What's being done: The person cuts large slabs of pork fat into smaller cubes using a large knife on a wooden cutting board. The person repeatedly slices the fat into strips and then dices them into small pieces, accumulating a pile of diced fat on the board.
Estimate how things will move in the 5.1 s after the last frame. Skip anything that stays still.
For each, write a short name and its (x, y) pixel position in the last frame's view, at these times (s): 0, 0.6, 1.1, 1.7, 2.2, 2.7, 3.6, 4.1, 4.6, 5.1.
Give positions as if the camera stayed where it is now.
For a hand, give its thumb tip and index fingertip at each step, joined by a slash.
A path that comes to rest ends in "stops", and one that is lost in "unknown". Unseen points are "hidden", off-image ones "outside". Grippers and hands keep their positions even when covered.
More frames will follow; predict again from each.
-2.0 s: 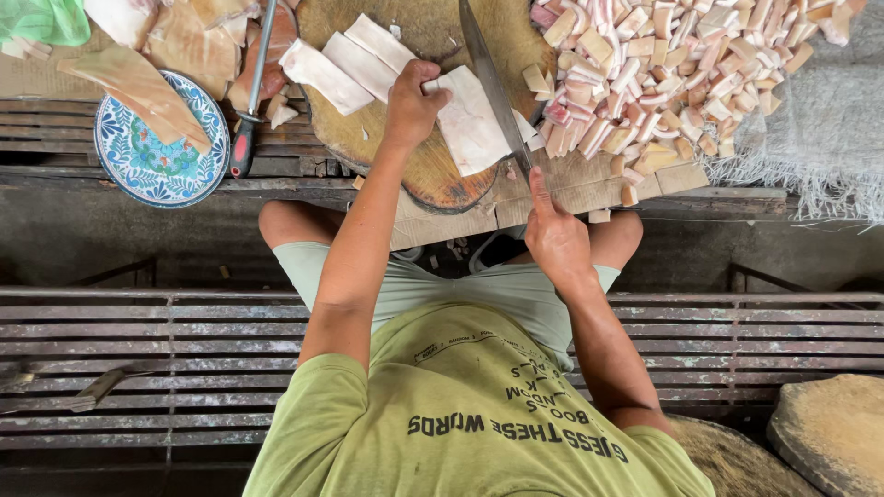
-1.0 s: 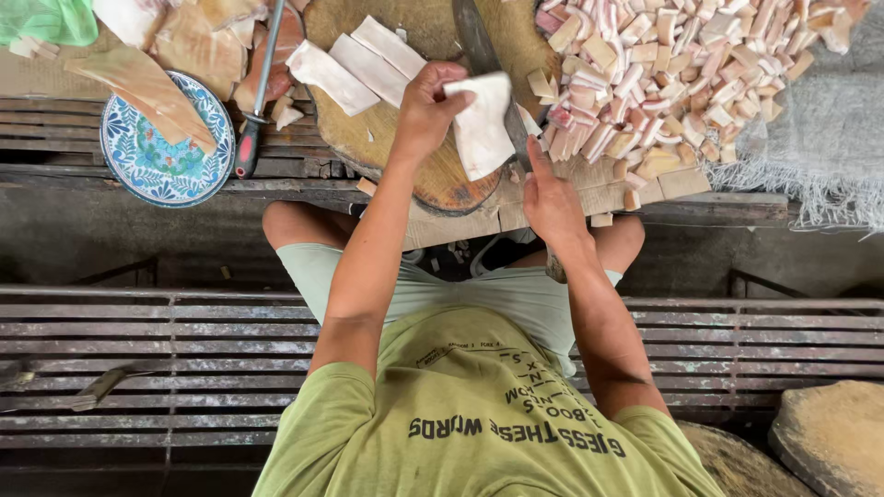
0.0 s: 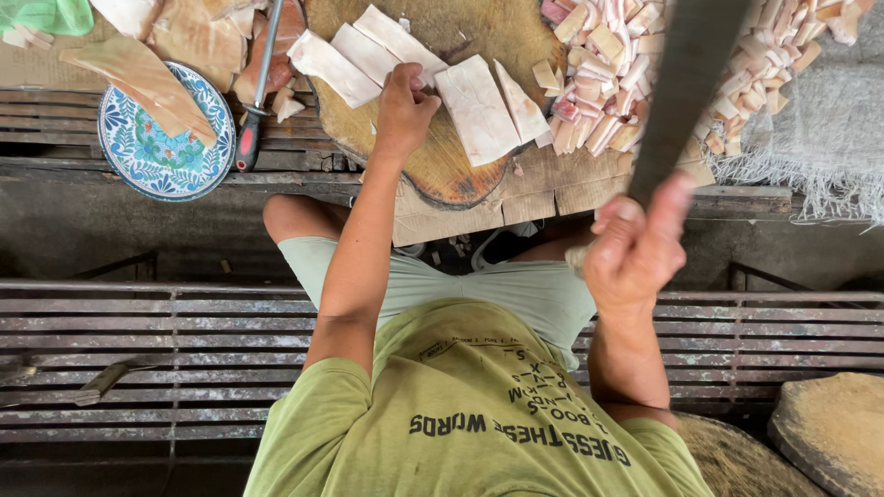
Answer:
large machete knife: (687, 90) (481, 81) (496, 120) (487, 92) (507, 137) (596, 129) (536, 132) (487, 136) (449, 140) (464, 185)
wide slab of pork fat: (475, 110) (480, 134) (479, 144) (474, 139) (374, 34) (362, 47) stops
tapered pork fat piece: (521, 105) (521, 105) (521, 105) (521, 105) (521, 105) (539, 135) (467, 99) (436, 106) stops
narrow pork fat strip with tan rind: hidden hidden hidden (513, 126) (513, 134) (512, 143) (460, 131) (440, 134) (420, 150) (423, 160)
left hand: (435, 99)/(419, 71) (478, 110)/(469, 80) (474, 128)/(450, 91) (464, 113)/(454, 88) (393, 41)/(369, 11) (482, 129)/(518, 98) (453, 153)/(455, 95) (437, 142)/(428, 129) (425, 153)/(413, 140) (427, 173)/(423, 159)
right hand: (625, 206)/(682, 178) (515, 197)/(522, 146) (530, 238)/(538, 192) (519, 210)/(528, 163) (538, 254)/(545, 214) (590, 254)/(613, 213) (551, 248)/(563, 210) (536, 248)/(538, 211) (527, 242)/(516, 201) (551, 282)/(533, 239)

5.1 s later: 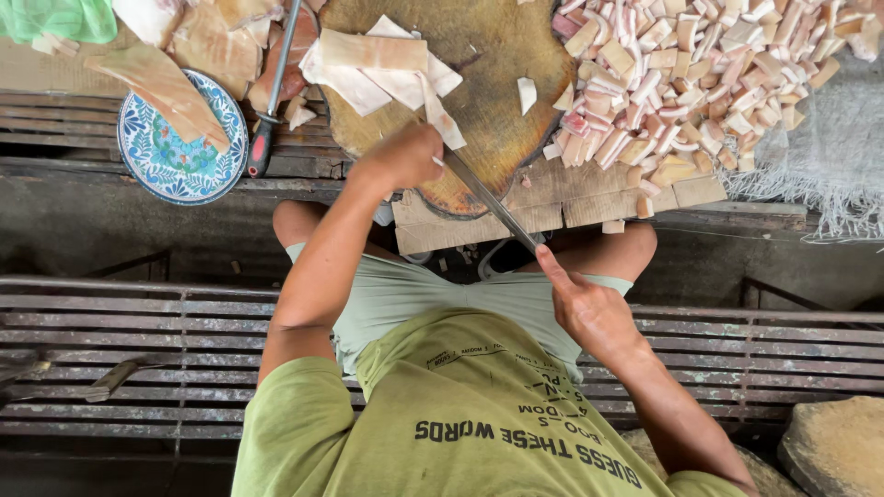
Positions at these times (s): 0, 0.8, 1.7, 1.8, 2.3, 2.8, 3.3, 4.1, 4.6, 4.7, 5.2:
large machete knife: (477, 188) (552, 139) (679, 98) (624, 94) (699, 114) (606, 94) (557, 96) (494, 163) (581, 107) (566, 111) (623, 93)
tapered pork fat piece: (441, 116) (469, 123) (512, 138) (510, 137) (518, 140) (519, 139) (515, 143) (510, 150) hidden hidden hidden
narrow pork fat strip with tan rind: (437, 162) (390, 121) (390, 121) (390, 121) (390, 121) (390, 121) (390, 121) (402, 123) (498, 113) (530, 134) (523, 138)
left hand: (439, 174)/(436, 160) (444, 123)/(450, 106) (476, 162)/(471, 154) (485, 160)/(479, 138) (485, 174)/(481, 152) (491, 158)/(488, 151) (496, 159)/(492, 149) (383, 141)/(360, 97) (465, 134)/(467, 106) (501, 151)/(497, 118) (498, 162)/(492, 134)
right hand: (561, 289)/(544, 244) (571, 251)/(585, 213) (634, 228)/(677, 206) (615, 225)/(642, 197) (634, 235)/(683, 215) (612, 226)/(628, 189) (581, 233)/(597, 188) (568, 266)/(563, 228) (594, 224)/(607, 190) (578, 227)/(591, 191) (604, 228)/(631, 200)

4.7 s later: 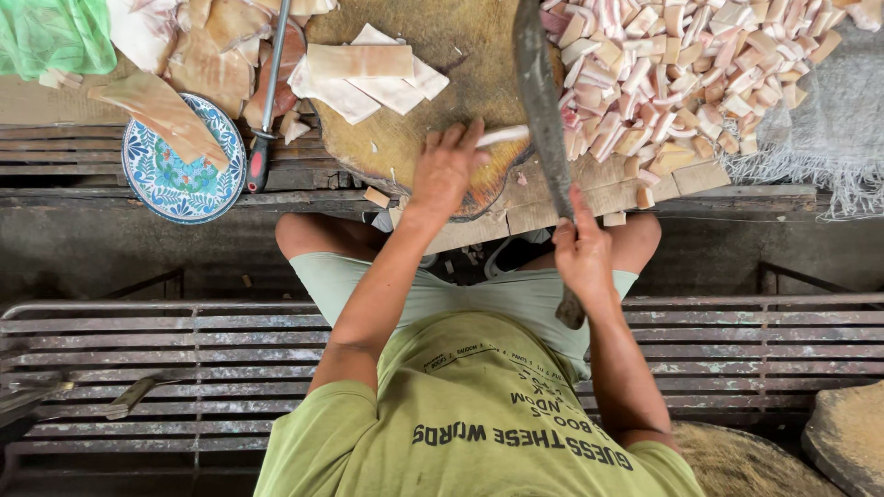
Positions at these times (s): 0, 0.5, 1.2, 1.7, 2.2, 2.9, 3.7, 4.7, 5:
large machete knife: (541, 108) (590, 87) (502, 108) (497, 103) (485, 107) (493, 109) (563, 91) (493, 115) (621, 92)
wide slab of pork fat: (360, 61) (360, 61) (360, 61) (360, 61) (360, 61) (360, 61) (383, 66) (482, 143) (480, 146)
narrow pork fat strip with tan rind: (497, 137) (494, 140) (481, 150) (482, 148) (483, 146) (478, 139) hidden hidden hidden
left hand: (481, 153)/(474, 120) (479, 164)/(471, 137) (465, 179)/(454, 147) (471, 174)/(462, 151) (475, 167)/(466, 144) (475, 167)/(461, 147) (369, 90)/(361, 74) (483, 163)/(471, 136) (475, 177)/(460, 131)
right hand: (564, 223)/(574, 186) (586, 223)/(606, 195) (551, 231)/(552, 183) (548, 229)/(550, 183) (544, 237)/(540, 191) (542, 236)/(549, 192) (590, 208)/(596, 170) (542, 236)/(544, 187) (603, 232)/(630, 198)

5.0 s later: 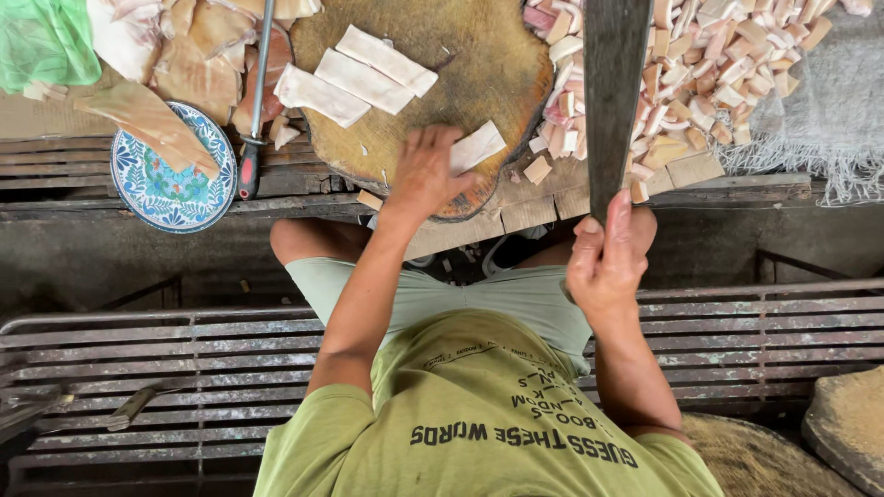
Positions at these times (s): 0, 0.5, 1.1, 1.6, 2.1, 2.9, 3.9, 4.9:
large machete knife: (613, 90) (592, 90) (546, 87) (556, 92) (555, 98) (487, 121) (562, 88) (564, 91)
white pork fat strip: (387, 61) (387, 61) (387, 61) (387, 61) (387, 61) (387, 61) (399, 60) (480, 138)
left hand: (470, 178)/(454, 133) (461, 173)/(456, 149) (473, 169)/(464, 149) (485, 165)/(471, 150) (454, 164)/(459, 152) (448, 171)/(457, 156) (387, 62)/(339, 19) (456, 173)/(442, 141)
right hand: (600, 230)/(625, 196) (594, 224)/(610, 195) (558, 222)/(575, 193) (567, 229)/(587, 192) (563, 233)/(587, 199) (550, 240)/(549, 198) (590, 208)/(599, 167) (588, 215)/(601, 176)

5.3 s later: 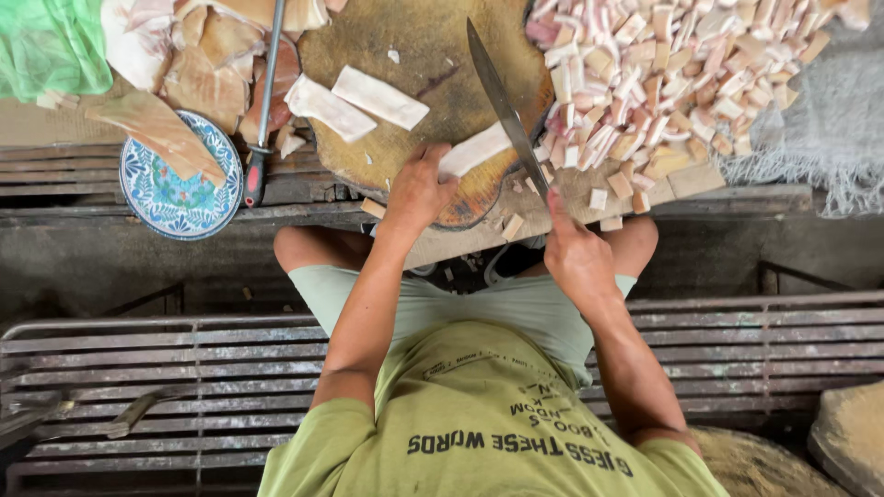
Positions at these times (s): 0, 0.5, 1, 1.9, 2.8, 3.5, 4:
large machete knife: (507, 110) (495, 113) (494, 117) (486, 126) (495, 133) (543, 102) (512, 98)
white pork fat strip: (380, 97) (380, 97) (380, 97) (380, 97) (386, 88) (475, 137) (485, 150)
left hand: (457, 175)/(448, 145) (459, 172)/(453, 145) (469, 172)/(463, 148) (479, 173)/(467, 148) (395, 121)/(397, 70) (464, 166)/(455, 135) (460, 180)/(451, 145)
right hand: (557, 231)/(555, 186) (550, 233)/(549, 186) (549, 235)/(548, 191) (542, 244)/(540, 197) (554, 253)/(565, 210) (573, 213)/(582, 171) (559, 233)/(564, 186)

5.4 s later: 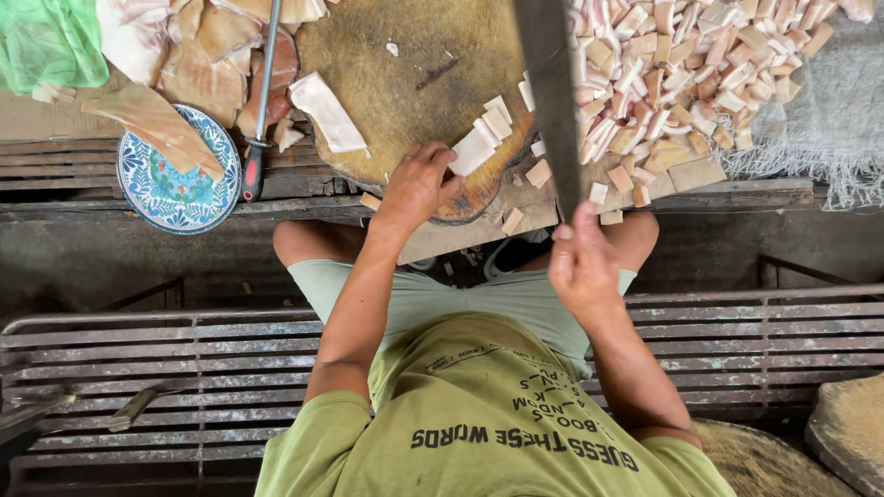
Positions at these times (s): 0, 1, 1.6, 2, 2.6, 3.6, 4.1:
large machete knife: (552, 97) (484, 129) (526, 105) (609, 88) (569, 92) (495, 104) (476, 125)
white pork fat strip: (327, 112) (321, 99) (450, 131) (463, 141) (451, 148) (454, 153) (447, 164)
left hand: (457, 181)/(451, 160) (384, 137)/(354, 117) (438, 171)/(438, 135) (441, 176)/(451, 147) (429, 188)/(433, 157) (442, 179)/(444, 169) (444, 180)/(442, 177)
right hand: (565, 234)/(585, 198) (551, 254)/(557, 213) (572, 217)/(573, 178) (608, 212)/(636, 182) (588, 222)/(601, 197) (553, 236)/(558, 192) (540, 242)/(541, 203)

